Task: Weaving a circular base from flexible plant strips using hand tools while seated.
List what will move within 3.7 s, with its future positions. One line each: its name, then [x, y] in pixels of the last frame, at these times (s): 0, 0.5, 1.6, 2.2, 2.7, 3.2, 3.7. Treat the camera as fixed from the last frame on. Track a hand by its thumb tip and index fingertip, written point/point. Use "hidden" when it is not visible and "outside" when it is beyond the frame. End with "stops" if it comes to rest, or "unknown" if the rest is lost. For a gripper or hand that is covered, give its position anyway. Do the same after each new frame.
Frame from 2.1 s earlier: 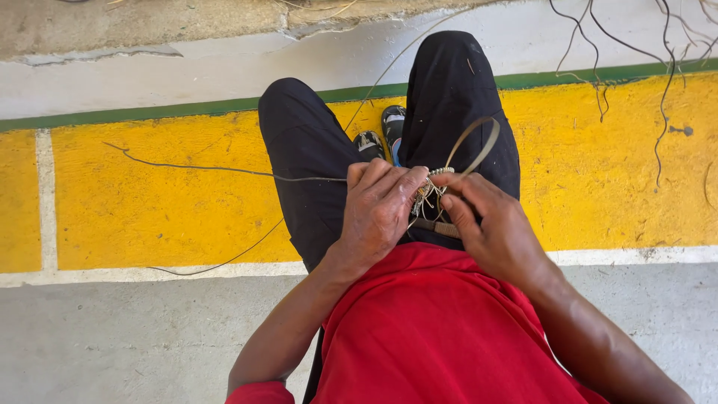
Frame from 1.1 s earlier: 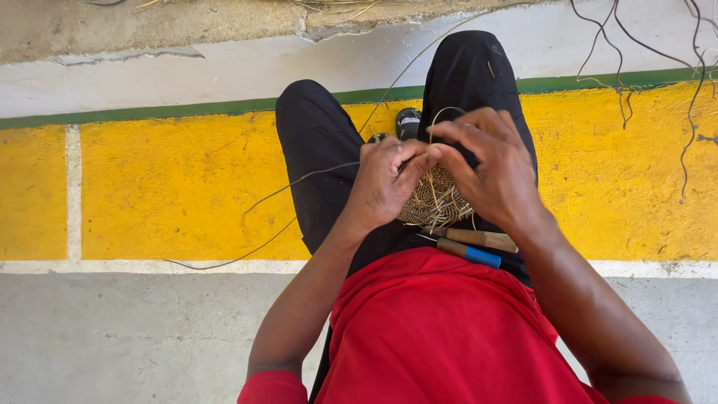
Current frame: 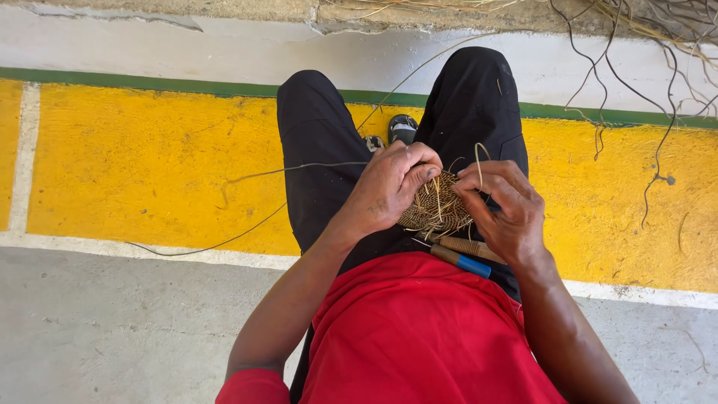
round woven base: [438, 202] [437, 203] [417, 229] [420, 224] [421, 226] [426, 228] [438, 233]
thin tan weaving strip: [479, 148] [474, 145] [486, 203] [487, 187] [478, 189] [440, 173] [542, 173]
left hand: [441, 170]/[438, 168] [440, 169]/[436, 168] [425, 254]/[403, 237] [431, 243]/[429, 231] [431, 244]/[430, 232] [428, 242]/[429, 229] [433, 242]/[435, 236]
right hand: [458, 192]/[462, 186] [455, 188]/[458, 181] [444, 265]/[447, 247] [449, 237]/[437, 220] [451, 243]/[440, 234] [447, 240]/[440, 227] [476, 173]/[475, 170]

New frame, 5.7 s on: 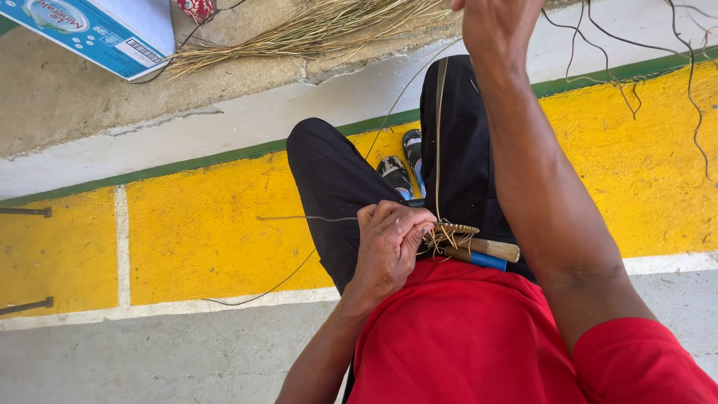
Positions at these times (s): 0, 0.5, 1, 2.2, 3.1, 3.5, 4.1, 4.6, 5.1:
round woven base: [443, 230] [426, 221] [414, 226] [424, 228] [426, 226] [422, 228] [420, 228] [419, 231] [424, 256]
thin tan weaving strip: hidden [490, 107] [462, 110] [471, 136] [453, 191] [482, 150] [507, 170] [495, 176] [485, 329]
left hand: [431, 227]/[434, 216] [404, 220]/[426, 197] [406, 218]/[395, 202] [413, 224]/[411, 213] [407, 214]/[425, 207] [429, 221]/[422, 205] [428, 229]/[427, 204] [429, 240]/[426, 203] [439, 266]/[417, 247]

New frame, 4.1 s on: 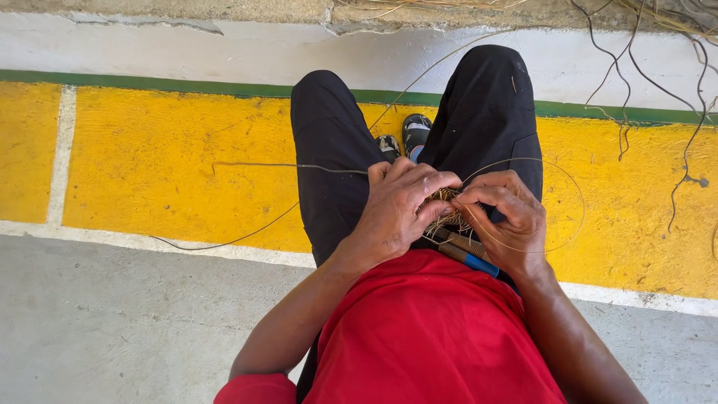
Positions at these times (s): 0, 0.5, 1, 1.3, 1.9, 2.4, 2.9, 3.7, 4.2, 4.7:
round woven base: [444, 206] [443, 209] [442, 236] [452, 230] [424, 223] [430, 223] [447, 213] [452, 219] [460, 223] [466, 214]
thin tan weaving strip: [558, 167] [545, 170] [492, 321] [470, 280] [477, 299] [482, 290] [496, 198] [507, 212] [483, 151] [529, 125]
left hand: [451, 210]/[460, 182] [450, 221]/[460, 182] [451, 249]/[440, 225] [450, 252]/[440, 232] [421, 251]/[405, 241] [439, 235]/[425, 224] [448, 199]/[448, 188] [448, 198]/[454, 193] [456, 202]/[463, 197] [457, 197]/[466, 192]
right hand: [455, 204]/[463, 197] [461, 215]/[461, 200] [451, 234]/[450, 225] [509, 125]/[507, 128] [449, 249]/[469, 242] [459, 245]/[468, 233] [472, 218]/[471, 207] [470, 174]/[461, 171] [545, 0]/[534, 16] outside/[655, 11]

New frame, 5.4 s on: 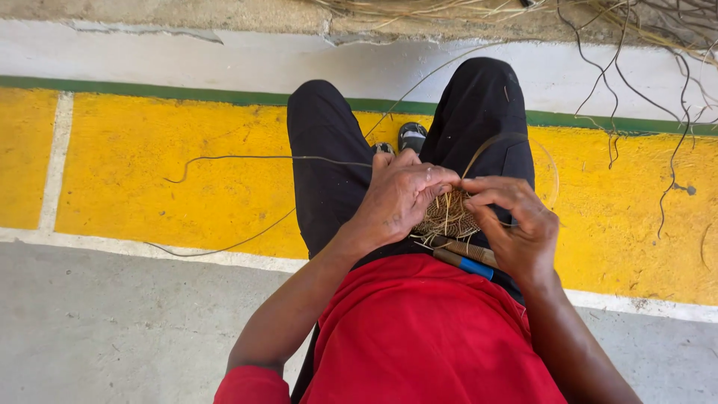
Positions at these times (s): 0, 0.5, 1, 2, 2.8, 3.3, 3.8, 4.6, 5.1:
round woven base: [447, 213] [443, 219] [442, 218] [458, 223] [463, 223] [452, 216] [446, 212] [443, 214] [441, 217]
thin tan weaving strip: [516, 136] [533, 179] [521, 215] [457, 184] [497, 111] [468, 185] [504, 138] [518, 147] [515, 155]
left hand: [436, 193]/[457, 181] [441, 196]/[459, 185] [438, 195]/[458, 182] [444, 206]/[467, 199] [449, 212]/[470, 203] [444, 186]/[446, 184] [438, 180]/[446, 178] [430, 189]/[452, 178] [439, 193]/[457, 177]
right hand: [470, 203]/[476, 198] [457, 205]/[464, 198] [452, 200]/[461, 196] [472, 145]/[466, 149] outside/[541, 10] [450, 159]/[460, 162] [596, 88]/[578, 96] [461, 197]/[466, 192] [457, 204]/[464, 198]

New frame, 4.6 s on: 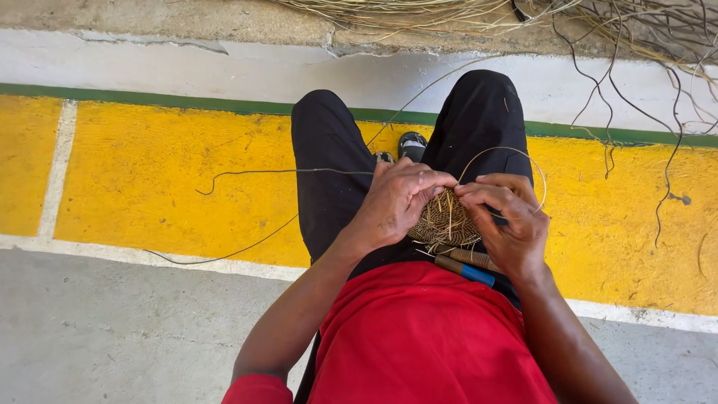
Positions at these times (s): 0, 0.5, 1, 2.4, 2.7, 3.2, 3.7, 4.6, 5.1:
round woven base: [444, 218] [442, 220] [444, 228] [456, 229] [459, 229] [453, 219] [447, 220] [450, 204] [449, 209]
thin tan weaving strip: [518, 151] [515, 159] [527, 189] [469, 181] [471, 159] [508, 171] [512, 161] [497, 157] [471, 146]
left hand: [431, 192]/[453, 181] [441, 196]/[458, 180] [445, 203]/[468, 189] [441, 215]/[458, 208] [444, 210]/[458, 205] [449, 204]/[458, 198] [442, 206]/[449, 198] [447, 203]/[439, 195] [448, 210]/[442, 203]
right hand: [462, 200]/[468, 195] [458, 208]/[465, 201] [460, 213]/[470, 208] [497, 102]/[493, 107] outside/[506, 19] outside/[695, 158] [484, 228]/[492, 214] [471, 262]/[474, 232] [463, 241]/[456, 220]

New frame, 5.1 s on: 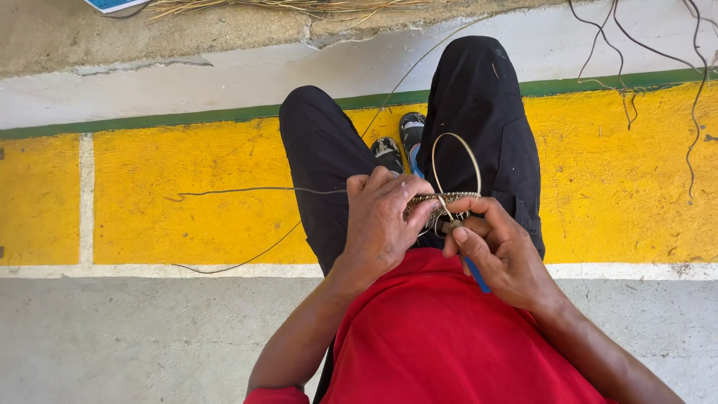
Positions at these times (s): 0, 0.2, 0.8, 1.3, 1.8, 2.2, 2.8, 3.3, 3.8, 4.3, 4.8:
thin tan weaving strip: [453, 135] [444, 144] [483, 114] [493, 116] [499, 123] [501, 127] [504, 135] [503, 134] [506, 136] [510, 137] [512, 145]
blue-handled knife: [470, 263] [473, 264] [467, 227] [463, 222] [469, 227] [472, 227] [471, 224] [464, 223] [459, 222] [464, 227] [463, 231]
left hand: [438, 203]/[431, 197] [438, 208]/[432, 204] [435, 197]/[427, 181] [432, 199]/[421, 182] [439, 201]/[427, 191] [441, 203]/[431, 191] [440, 198]/[428, 187] [438, 200]/[432, 190] [436, 202]/[432, 191] [436, 204]/[429, 193] [433, 207]/[425, 196]
right hand: [459, 232]/[450, 211] [460, 232]/[448, 215] [457, 238]/[456, 198] [466, 229]/[455, 202] [461, 235]/[457, 202] [465, 237]/[463, 205] [461, 232]/[456, 195] [462, 234]/[451, 199] stops

